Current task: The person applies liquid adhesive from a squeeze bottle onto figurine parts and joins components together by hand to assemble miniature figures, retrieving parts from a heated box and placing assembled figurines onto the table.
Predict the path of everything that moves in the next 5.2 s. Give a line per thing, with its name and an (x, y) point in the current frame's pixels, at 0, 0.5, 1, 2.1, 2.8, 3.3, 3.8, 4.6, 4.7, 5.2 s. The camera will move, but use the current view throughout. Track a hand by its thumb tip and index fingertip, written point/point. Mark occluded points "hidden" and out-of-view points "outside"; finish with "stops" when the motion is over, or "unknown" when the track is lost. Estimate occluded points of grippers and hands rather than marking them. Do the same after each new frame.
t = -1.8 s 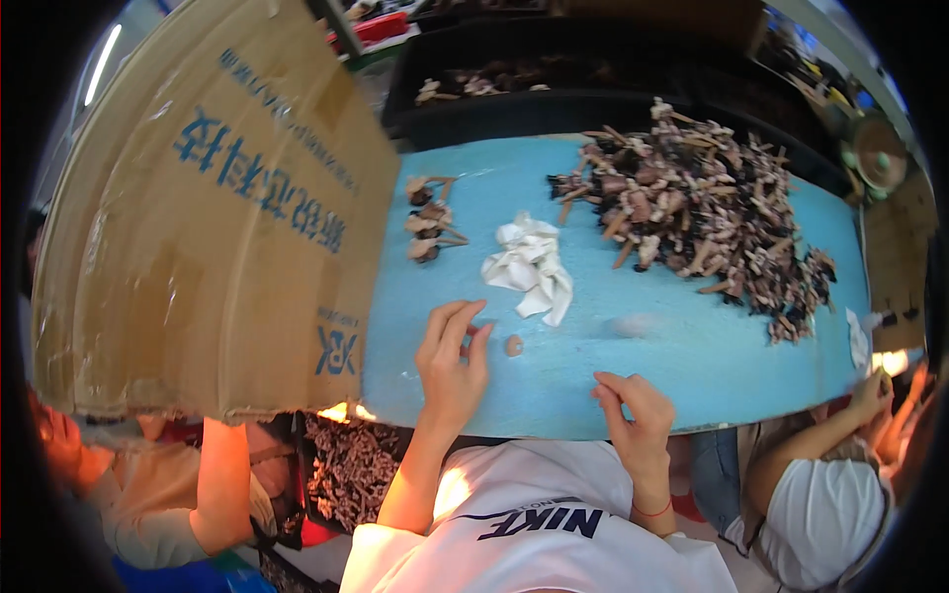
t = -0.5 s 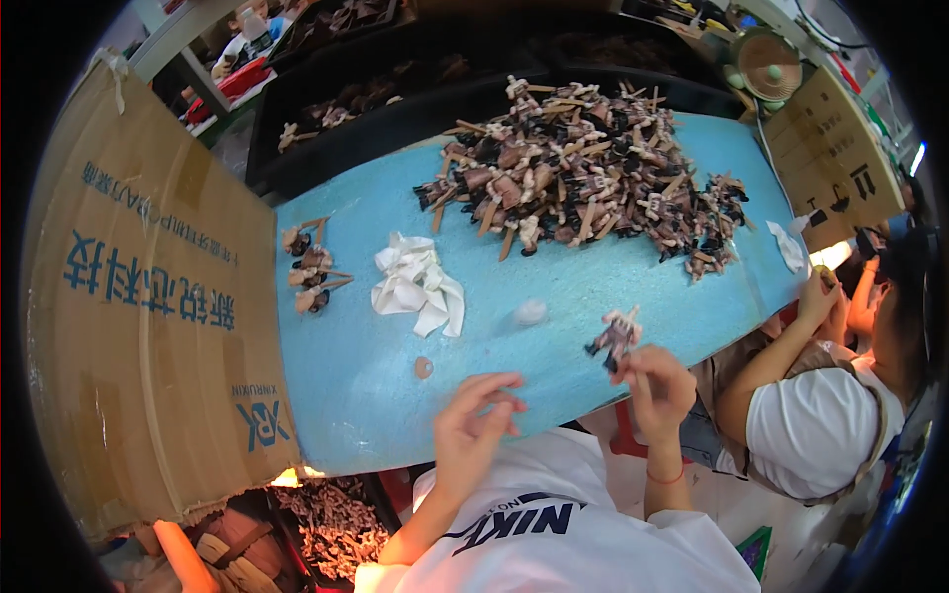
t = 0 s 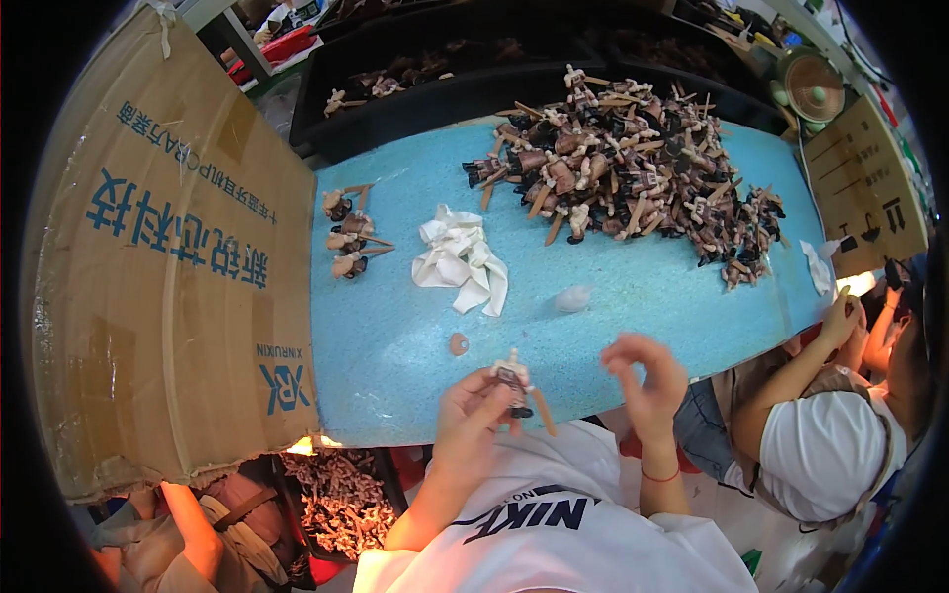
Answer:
brown figurine with tan sword: (512, 385) (473, 382) (454, 377) (451, 387) stops
translucent glue squeeze bottle: (572, 299) (594, 312) (586, 424) (561, 452) (569, 448) (558, 446) (558, 445) (569, 445) (567, 447) (551, 449)
left hand: (505, 392)/(517, 377) (474, 389)/(475, 371) (464, 386)/(440, 372) (461, 396)/(437, 381) stops
right hand: (603, 368)/(608, 347) (577, 328)/(590, 309) (575, 444)/(605, 404) (546, 470)/(577, 432) (550, 471)/(584, 431) (543, 467)/(575, 430) (550, 472)/(578, 431) (556, 471)/(588, 429) (551, 476)/(584, 434) (540, 477)/(568, 436)

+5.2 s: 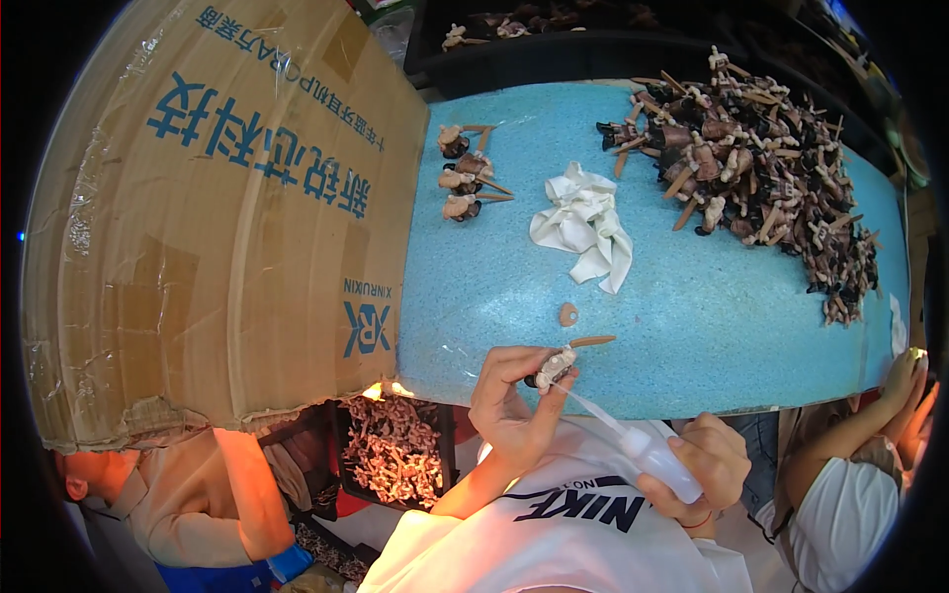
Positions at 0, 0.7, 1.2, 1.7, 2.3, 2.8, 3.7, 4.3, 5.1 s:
brown figurine with tan sword: (553, 369) (550, 369) (530, 356) (457, 331) (473, 340) (518, 347) (543, 356) (556, 344) (585, 379)
translucent glue squeeze bottle: (663, 464) (667, 458) (720, 400) (688, 285) stops
small tan disc piece: (568, 314) (568, 314) (568, 314) (568, 314) (567, 341) (566, 372) (562, 373) hidden hidden
left hand: (565, 380)/(547, 359) (557, 378)/(543, 361) (536, 369)/(522, 347) (459, 342)/(452, 327) (482, 347)/(459, 334) (515, 356)/(499, 345) (530, 362)/(525, 356) (537, 372)/(536, 334) (581, 400)/(580, 358)
right hand: (623, 479)/(667, 445) (627, 469)/(676, 439) (701, 425)/(719, 392) (678, 302)/(694, 280) (566, 321)/(571, 308) (580, 372)/(568, 347) (574, 375)/(579, 358) (577, 368)/(586, 344) (599, 396)/(621, 343)

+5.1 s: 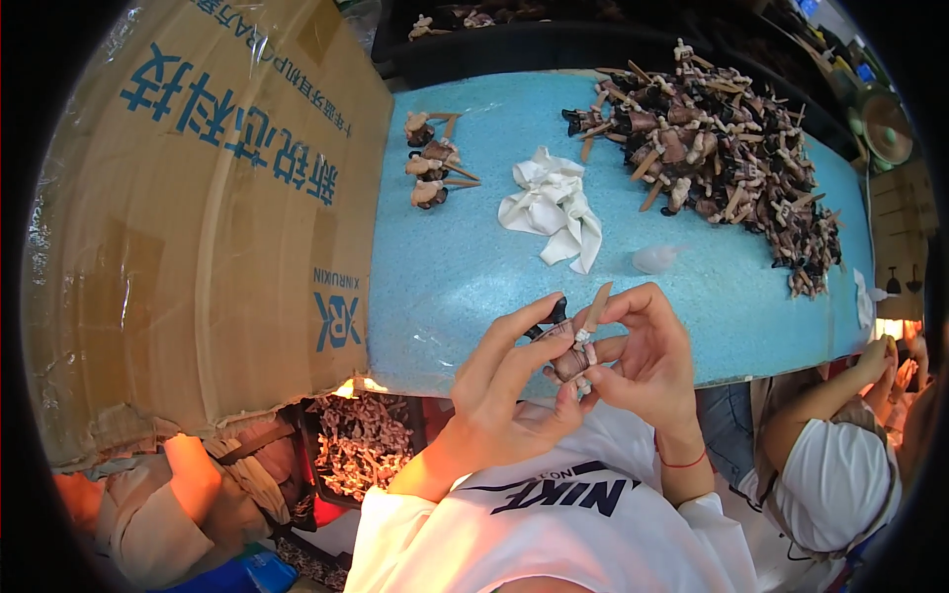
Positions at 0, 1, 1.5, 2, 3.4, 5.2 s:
brown figurine with tan sword: (569, 356) (579, 334) (575, 336) (583, 349) (585, 364) (600, 373)
left hand: (567, 377)/(565, 333) (564, 364)/(563, 321) (524, 343)/(577, 320) (513, 330)/(578, 333) (594, 393)/(583, 333) (593, 386)/(583, 334)
right hand: (585, 372)/(602, 318) (592, 355)/(604, 285) (600, 356)/(618, 303) (585, 371)/(592, 332) (594, 383)/(625, 293) (589, 392)/(654, 278)

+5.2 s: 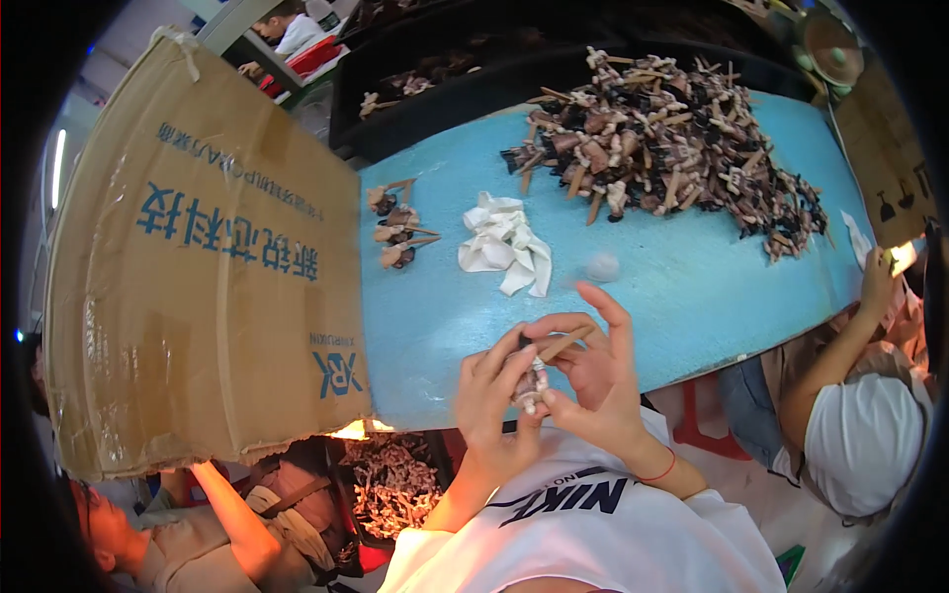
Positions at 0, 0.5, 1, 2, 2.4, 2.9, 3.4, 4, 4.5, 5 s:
brown figurine with tan sword: (529, 378) (516, 387) (521, 384) (410, 308) (395, 271) stops
crumpled white cloth: (506, 243) (506, 243) (506, 243) (506, 243) (506, 243) (506, 243) (506, 243) (506, 243) (495, 241) (483, 174)
left hand: (545, 393)/(524, 348) (533, 412)/(526, 355) (474, 394)/(540, 359) (425, 313)/(419, 305) (411, 285)/(388, 278) (418, 316)/(388, 299) (450, 333)/(429, 310) (460, 340)/(437, 314) (509, 274)/(506, 232) (479, 196)/(471, 152)
right hand: (541, 398)/(576, 284) (540, 416)/(584, 295) (547, 407)/(565, 331) (565, 459)/(537, 427) outside (587, 582)/outside (614, 549)/(602, 589) (605, 552)/(609, 588) (633, 563)/(619, 566) (752, 397)/(760, 340)

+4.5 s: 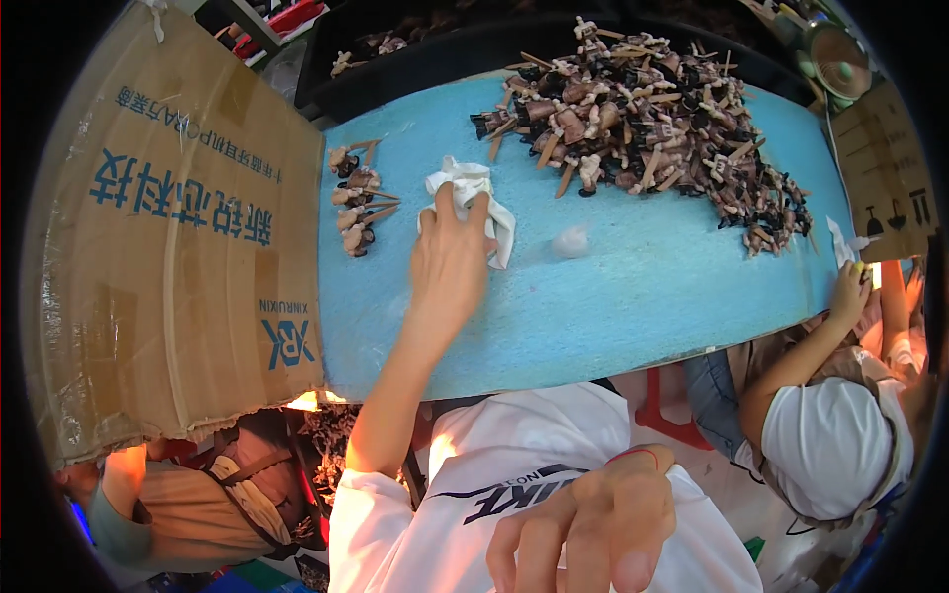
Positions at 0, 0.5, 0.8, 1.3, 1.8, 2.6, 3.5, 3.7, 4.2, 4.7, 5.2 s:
crumpled white cloth: (470, 205) (465, 134) stops
brown figurine with tan sword: hidden hidden hidden hidden (685, 284) (662, 285) stops
brown figurine with tan sword: hidden hidden hidden hidden (715, 268) (716, 271) (599, 284) stops
left hand: (481, 241)/(482, 196) (458, 156)/(454, 109) (455, 248)/(455, 209) (499, 333)/(509, 302) (543, 366)/(553, 343) (556, 375)/(563, 357) (386, 419)/(374, 409) (307, 415)/(294, 410) (263, 296)/(262, 285) (277, 237)/(276, 234) (274, 270)/(275, 274)
right hand: (592, 582)/outside (731, 405)/(747, 347) (752, 280)/(749, 270) (752, 262)/(766, 237) (686, 317)/(698, 287) (710, 296)/(737, 255) (634, 288)/(631, 260) (622, 314)/(607, 295) (544, 362)/(516, 359) (534, 359)/(512, 356) (535, 355)/(513, 356)

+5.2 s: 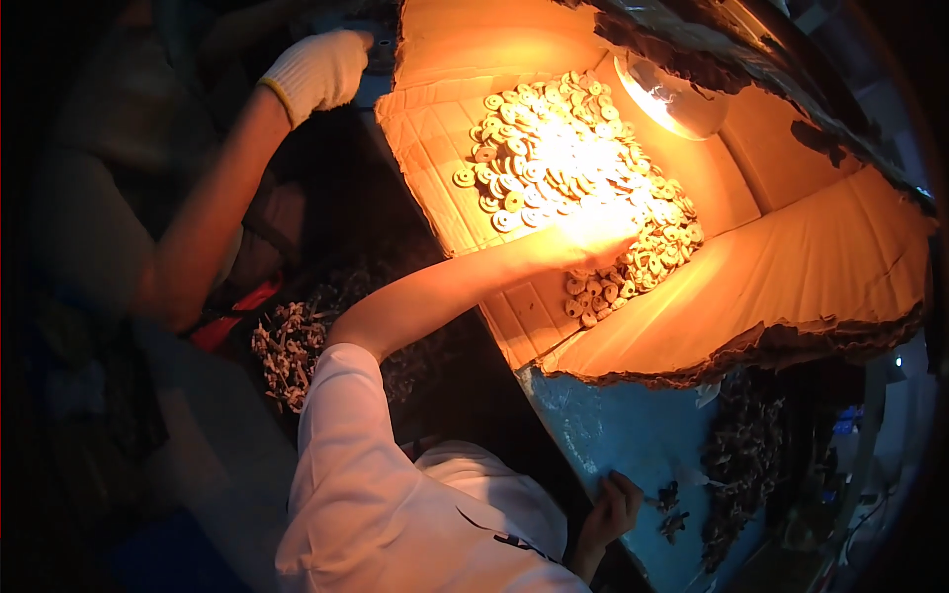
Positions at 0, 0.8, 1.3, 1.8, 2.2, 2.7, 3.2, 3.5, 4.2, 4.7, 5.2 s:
translucent glue squeeze bottle: (690, 476) (690, 476) (690, 476) (690, 476) (690, 476) (690, 476) (690, 476) (690, 476) (689, 474) (690, 527) (694, 544)
brown figurine with tan sword: (673, 523) (673, 523) (673, 523) (673, 523) (673, 523) (670, 525) (665, 539) (643, 523) (636, 487) (651, 468) (650, 469)
handful of tan disc pieces: hidden hidden (568, 248) (641, 432) (665, 431) stops
left hand: (610, 263)/(603, 262) (618, 250)/(621, 245) (559, 253)/(566, 235) (625, 437)/(646, 422) (637, 432)/(662, 419) (623, 482)/(647, 484) (640, 530)/(668, 520) (629, 528)/(647, 516) (637, 488)/(636, 483) (647, 477)/(653, 463) (641, 478)/(656, 460)
right hand: (610, 495)/(606, 485) (610, 493)/(606, 482) (602, 489)/(602, 481) (592, 494)/(597, 487) (600, 517)/(611, 510) (656, 536)/(681, 527) (663, 545)/(669, 537) (645, 532)/(656, 526) (671, 483)/(694, 474) (672, 524)/(679, 522) (674, 548)/(678, 543)

